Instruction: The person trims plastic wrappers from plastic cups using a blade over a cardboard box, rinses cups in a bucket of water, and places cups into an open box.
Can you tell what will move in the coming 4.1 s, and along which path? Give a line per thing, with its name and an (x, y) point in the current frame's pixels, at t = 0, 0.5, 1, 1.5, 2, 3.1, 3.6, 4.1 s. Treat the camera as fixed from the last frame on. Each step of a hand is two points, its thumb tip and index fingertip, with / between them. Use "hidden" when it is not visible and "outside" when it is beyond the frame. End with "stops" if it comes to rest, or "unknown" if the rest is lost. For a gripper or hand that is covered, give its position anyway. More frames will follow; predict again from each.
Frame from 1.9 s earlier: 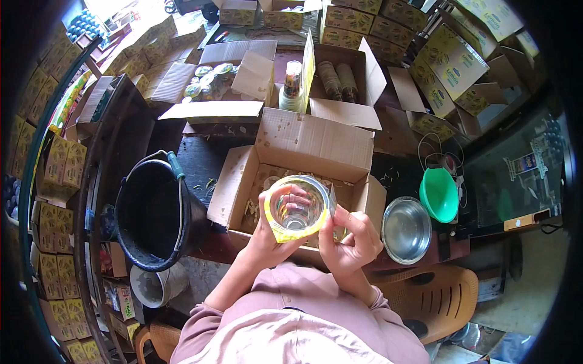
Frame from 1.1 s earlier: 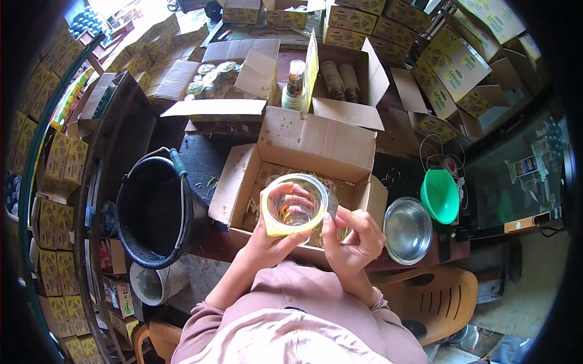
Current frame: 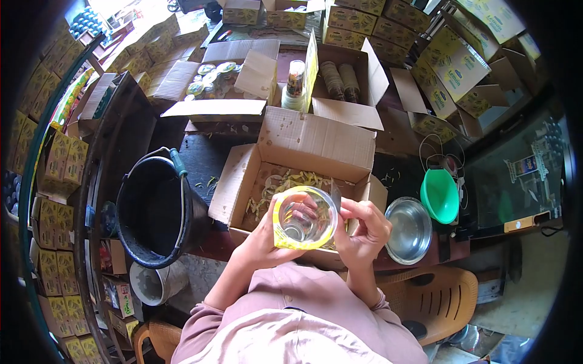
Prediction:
clear plastic cup with yellow rim: (303, 218) (303, 222) (301, 222) (302, 222) (305, 223) (298, 208) stops
left hand: (310, 246)/(300, 192) (305, 250)/(308, 202) (316, 253)/(310, 202) (314, 243)/(312, 203) (312, 250)/(312, 204) (310, 235)/(300, 187) (312, 246)/(303, 194) (304, 239)/(293, 185)

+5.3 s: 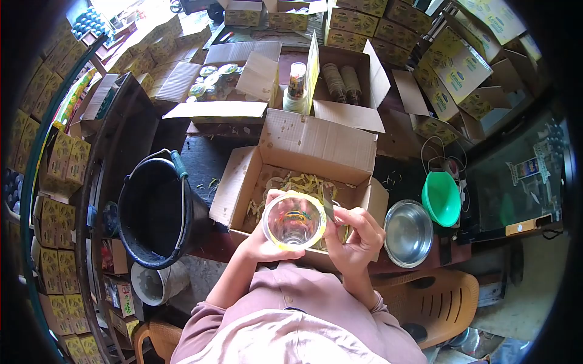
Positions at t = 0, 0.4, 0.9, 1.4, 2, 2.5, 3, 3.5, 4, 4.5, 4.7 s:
clear plastic cup with yellow rim: (294, 221) (298, 210) (299, 210) (304, 221) (297, 209) (298, 209) (302, 210) (303, 213) (307, 218) (308, 220) (302, 217)
flat metal cutter blade: (328, 203) (333, 209) (335, 213) (342, 205) (342, 203) (337, 210) (338, 207) (345, 207) (343, 204) stops
left hand: (301, 253)/(295, 197) (304, 240)/(299, 193) (308, 240)/(297, 194) (309, 250)/(305, 203) (300, 235)/(299, 193) (316, 235)/(291, 190) (315, 235)/(294, 193) (314, 240)/(296, 194) (315, 242)/(300, 198) (311, 245)/(308, 197) (309, 248)/(301, 193)
right hand: (327, 220)/(334, 210) (329, 223)/(341, 214) (328, 225)/(342, 219) (333, 223)/(349, 212) (334, 220)/(364, 198) (325, 227)/(357, 210) (329, 221)/(359, 206) (331, 224)/(369, 208) (332, 222)/(368, 204) stops

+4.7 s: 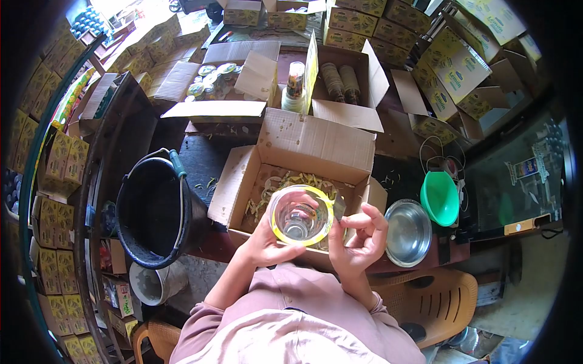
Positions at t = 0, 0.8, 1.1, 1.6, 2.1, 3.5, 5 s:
clear plastic cup with yellow rim: (301, 217) (306, 233) (291, 212) (295, 209) (296, 213) (289, 214) (145, 208)
flat metal cutter blade: (339, 206) (330, 202) (340, 203) (331, 205) (332, 207) (352, 200) (325, 230)
left hand: (308, 247)/(300, 192) (307, 260)/(309, 208) (304, 247)/(297, 196) (314, 240)/(297, 191) (310, 241)/(296, 194) (300, 245)/(289, 193) (128, 219)/(133, 199)
right hand: (329, 223)/(364, 201) (326, 221)/(356, 196) (332, 219)/(365, 199) (325, 222)/(349, 206) (325, 223)/(351, 205) (342, 210)/(365, 188) (325, 234)/(329, 205)

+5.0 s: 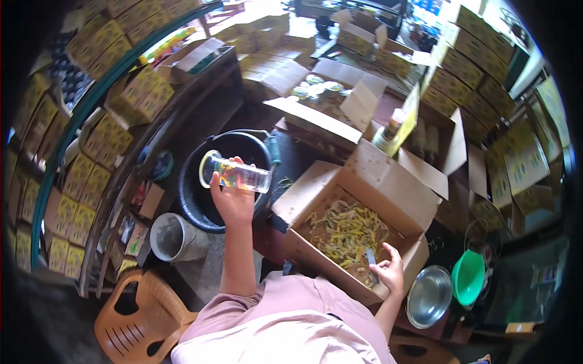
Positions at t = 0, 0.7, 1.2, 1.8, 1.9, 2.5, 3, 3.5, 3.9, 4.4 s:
clear plastic cup with yellow rim: (235, 174) (228, 185) (227, 184) (218, 147) (230, 130) (398, 105) (395, 126) (399, 120) stops
flat metal cutter blade: (372, 264) (368, 267) (367, 266) (369, 259) (372, 262) (377, 257) (372, 254) (371, 241) (372, 241) (378, 245)
left hand: (214, 175)/(226, 160) (208, 183)/(232, 162) (208, 186)/(229, 165) (217, 149)/(223, 136) (215, 133)/(224, 121) (393, 112)/(398, 101) (383, 126)/(384, 127) (392, 116)/(401, 98) (390, 142)/(379, 112) (391, 146)/(384, 124)
right hand: (371, 268)/(384, 244) (368, 271)/(383, 246) (366, 269)/(381, 246) (368, 261)/(379, 246) (368, 262)/(388, 242) (374, 257)/(389, 240) (371, 258)/(385, 242) (370, 246)/(385, 228) (369, 249)/(386, 230) (376, 248)/(391, 234)

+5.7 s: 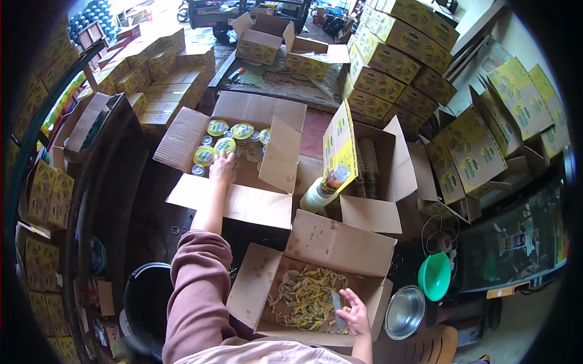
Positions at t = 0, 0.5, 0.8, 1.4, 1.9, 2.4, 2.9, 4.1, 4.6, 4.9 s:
flat metal cutter blade: (338, 308) (338, 311) (339, 318) (353, 309) (376, 329) (373, 359) (354, 349) outside (170, 357) (171, 352)
plastic cup with yellow lemon lid: (227, 163) (234, 169) (238, 166) (274, 255) (331, 334) (346, 349) (342, 340) (173, 357) (174, 350) (176, 348)
left hand: (229, 167)/(231, 157) (236, 177)/(242, 163) (240, 167)/(236, 149) (254, 291)/(280, 255) (342, 346)/(333, 326) (350, 355)/(350, 338) (350, 344)/(347, 330) outside/(167, 348) (193, 362)/(173, 338) (193, 361)/(176, 337)
right hand: (335, 313)/(347, 291) (338, 315)/(360, 291) (337, 321)/(354, 299) (353, 314)/(358, 300) (373, 332)/(376, 327) (377, 361)/(378, 358) (360, 356)/(359, 350) outside (186, 358)/(172, 357) (186, 353)/(174, 352)

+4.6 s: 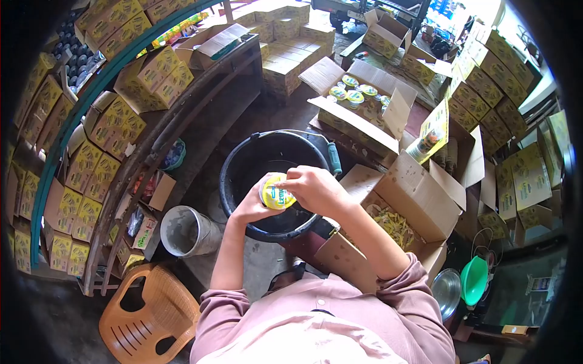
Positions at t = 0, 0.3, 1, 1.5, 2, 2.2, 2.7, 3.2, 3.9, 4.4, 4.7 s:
flat metal cutter blade: (278, 187) (278, 186) (288, 187) (292, 193) (397, 234) (415, 268) (422, 281) (425, 272) stops
plastic cup with yellow lemon lid: (276, 192) (280, 191) (283, 193) (285, 197) (285, 194) (268, 192) (261, 208) (265, 210) (260, 210) (284, 211) (248, 200)
left hand: (285, 212)/(285, 178) (287, 211)/(289, 178) (288, 210)/(291, 184) (289, 212)/(293, 188) (283, 206)/(285, 183) (262, 205)/(266, 177) (254, 221)/(256, 195) (268, 224)/(261, 195) (268, 215)/(257, 197) (277, 232)/(269, 210) (243, 208)/(243, 182)
right hand: (294, 194)/(280, 187) (295, 191)/(282, 186) (305, 195)/(294, 191) (309, 203)/(304, 200) (396, 242)/(402, 230) (415, 269)/(421, 264) (421, 284)/(426, 279) (424, 275)/(430, 269) stops

